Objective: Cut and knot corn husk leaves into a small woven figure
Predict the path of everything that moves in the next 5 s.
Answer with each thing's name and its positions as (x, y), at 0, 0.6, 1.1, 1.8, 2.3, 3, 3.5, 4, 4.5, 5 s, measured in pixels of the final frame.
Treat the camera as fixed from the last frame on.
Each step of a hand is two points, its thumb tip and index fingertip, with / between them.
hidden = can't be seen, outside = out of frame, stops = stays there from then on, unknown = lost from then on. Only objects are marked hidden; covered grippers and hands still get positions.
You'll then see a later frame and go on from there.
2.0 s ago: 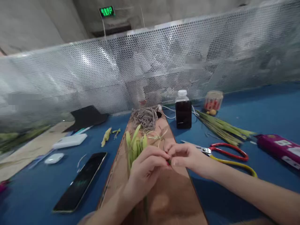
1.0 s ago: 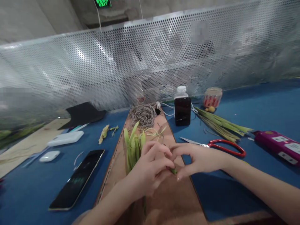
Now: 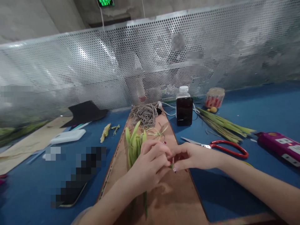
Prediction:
knotted pale corn husk figure: (157, 133) (157, 133) (158, 131) (164, 132) (170, 144) (175, 143) stops
small rolled green leaf piece: (171, 167) (171, 160) (170, 156) (176, 143) (175, 143) (173, 143) (174, 140) (173, 141) (173, 142) (173, 145)
left hand: (168, 162)/(169, 168) (167, 161)/(167, 166) (159, 152)/(163, 144) (162, 132)/(163, 134) (166, 146)/(163, 142) (171, 146)/(169, 145) (171, 144)/(169, 140) (170, 144)/(168, 141) (171, 144)/(170, 142) (172, 144)/(164, 137)
right hand: (173, 169)/(168, 167) (170, 168)/(173, 170) (174, 159)/(173, 158) (178, 146)/(178, 146) (176, 146)/(176, 148) (175, 145)/(176, 146) (175, 142)/(176, 144) (175, 143)/(175, 144) (173, 144)/(174, 147) (178, 144)/(171, 148)

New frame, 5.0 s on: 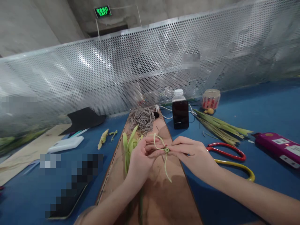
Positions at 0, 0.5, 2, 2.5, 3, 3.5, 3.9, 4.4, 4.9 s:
short piece of grey twine: (164, 158) (164, 158) (164, 158) (164, 158) (164, 158) (164, 158) (164, 158) (164, 158) (162, 152)
left hand: (166, 149)/(158, 142) (165, 148)/(158, 142) (167, 151)/(165, 146) (167, 150)/(164, 146) (169, 151)/(165, 146) (168, 150)/(166, 145) (168, 150)/(166, 146) (167, 148)/(169, 149) (168, 150)/(169, 154)
right hand: (171, 149)/(165, 154) (173, 148)/(163, 148) (171, 144)/(166, 146) (172, 145)/(166, 144) (169, 144)/(166, 143) (169, 143)/(167, 141) (168, 145)/(167, 143) (167, 145)/(171, 134) (168, 146)/(171, 134)

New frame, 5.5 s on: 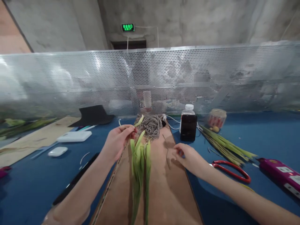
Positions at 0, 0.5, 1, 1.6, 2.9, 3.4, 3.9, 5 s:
knotted pale corn husk figure: (134, 128) (141, 138) (144, 144) (149, 151) (155, 156) (157, 159) (157, 158) (150, 148)
short piece of grey twine: (167, 155) (163, 140) (170, 137) (159, 146) (170, 152) (167, 149) hidden (157, 152)
left hand: (135, 128)/(136, 129) (143, 138)/(144, 143) (147, 145)/(148, 145) (153, 154)/(158, 150) (158, 158)/(162, 157) (161, 162)/(164, 161) (158, 160)/(161, 159) (155, 150)/(156, 149)
right hand: (175, 152)/(173, 149) (160, 138)/(160, 136) (169, 134)/(166, 132) (160, 146)/(155, 135) (166, 142)/(157, 138) (167, 139)/(160, 138) unknown

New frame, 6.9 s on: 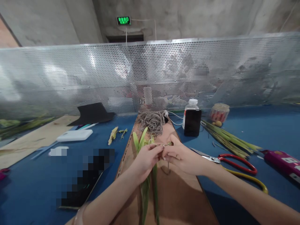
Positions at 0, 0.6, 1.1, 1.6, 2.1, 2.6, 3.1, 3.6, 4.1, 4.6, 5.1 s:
short piece of grey twine: (167, 159) (165, 162) (167, 154) (161, 162) (162, 163) (161, 165) (163, 166) (167, 159) (170, 154) stops
left hand: (166, 146)/(167, 149) (165, 145)/(166, 146) (166, 145)/(167, 148) (164, 143)/(165, 146) (166, 146)/(166, 148) (167, 148)/(166, 147) (170, 155)/(170, 152) (170, 152)/(168, 152) (170, 154)/(169, 152) (168, 151)/(166, 149) (168, 150)/(168, 151)
right hand: (167, 156)/(166, 161) (169, 158)/(166, 162) (171, 163)/(169, 166) (170, 151)/(169, 152) (169, 150)/(167, 154) (170, 147)/(172, 150) (169, 145)/(172, 150) (173, 146)/(169, 144) (169, 147)/(171, 152) (176, 138)/(169, 138) (185, 162)/(171, 156)

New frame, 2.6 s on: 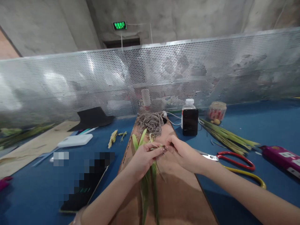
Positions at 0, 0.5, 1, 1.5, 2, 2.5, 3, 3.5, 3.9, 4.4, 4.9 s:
knotted pale corn husk figure: (160, 148) (160, 149) (162, 150) (160, 150) (159, 150) (159, 148) (165, 152) (164, 154) (161, 149) (162, 151) (163, 155)
short piece of grey twine: (159, 165) (160, 166) (164, 158) (167, 154) (168, 155) (167, 154) (170, 158) (167, 158) (168, 158) stops
left hand: (164, 148)/(164, 147) (167, 155)/(168, 152) (167, 152)/(166, 152) (167, 153)/(166, 152) (165, 151)/(164, 149) (166, 150)/(166, 151) (167, 153)/(167, 155) (169, 155)/(168, 157) (165, 152)/(164, 152) (166, 154)/(165, 151) (170, 160)/(170, 157)
right hand: (168, 147)/(169, 150) (166, 145)/(169, 150) (170, 146)/(166, 144) (166, 147)/(168, 152) (173, 138)/(166, 138) (181, 161)/(167, 155) (171, 154)/(169, 152) (170, 158)/(170, 159) (180, 139)/(175, 142) (173, 157)/(167, 158) (171, 153)/(171, 157)

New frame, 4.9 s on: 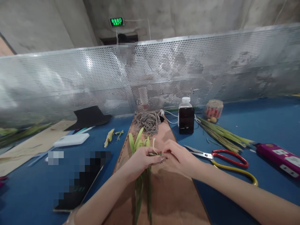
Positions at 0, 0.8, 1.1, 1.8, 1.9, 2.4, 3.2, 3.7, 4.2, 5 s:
knotted pale corn husk figure: (157, 153) (160, 156) (161, 158) (161, 154) (162, 155) (167, 164) (159, 148) (158, 146) (156, 147) (156, 145)
short piece of grey twine: (163, 159) (168, 158) (169, 158) (170, 158) (173, 162) (177, 177) (158, 161) (156, 164) (158, 154) (158, 152)
left hand: (164, 158)/(164, 156) (166, 159)/(166, 156) (161, 159)/(167, 157) (168, 159)/(167, 157) (169, 159)/(168, 160) (172, 169)/(172, 170) (161, 151)/(160, 151) (161, 150)/(161, 150) stops
right hand: (165, 152)/(164, 156) (164, 146)/(167, 151) (163, 147)/(168, 152) (165, 138)/(164, 137) (165, 137)/(164, 131) (164, 148)/(158, 140) (164, 155)/(161, 155) (169, 155)/(160, 148) (168, 156)/(156, 145) (169, 157)/(157, 142)

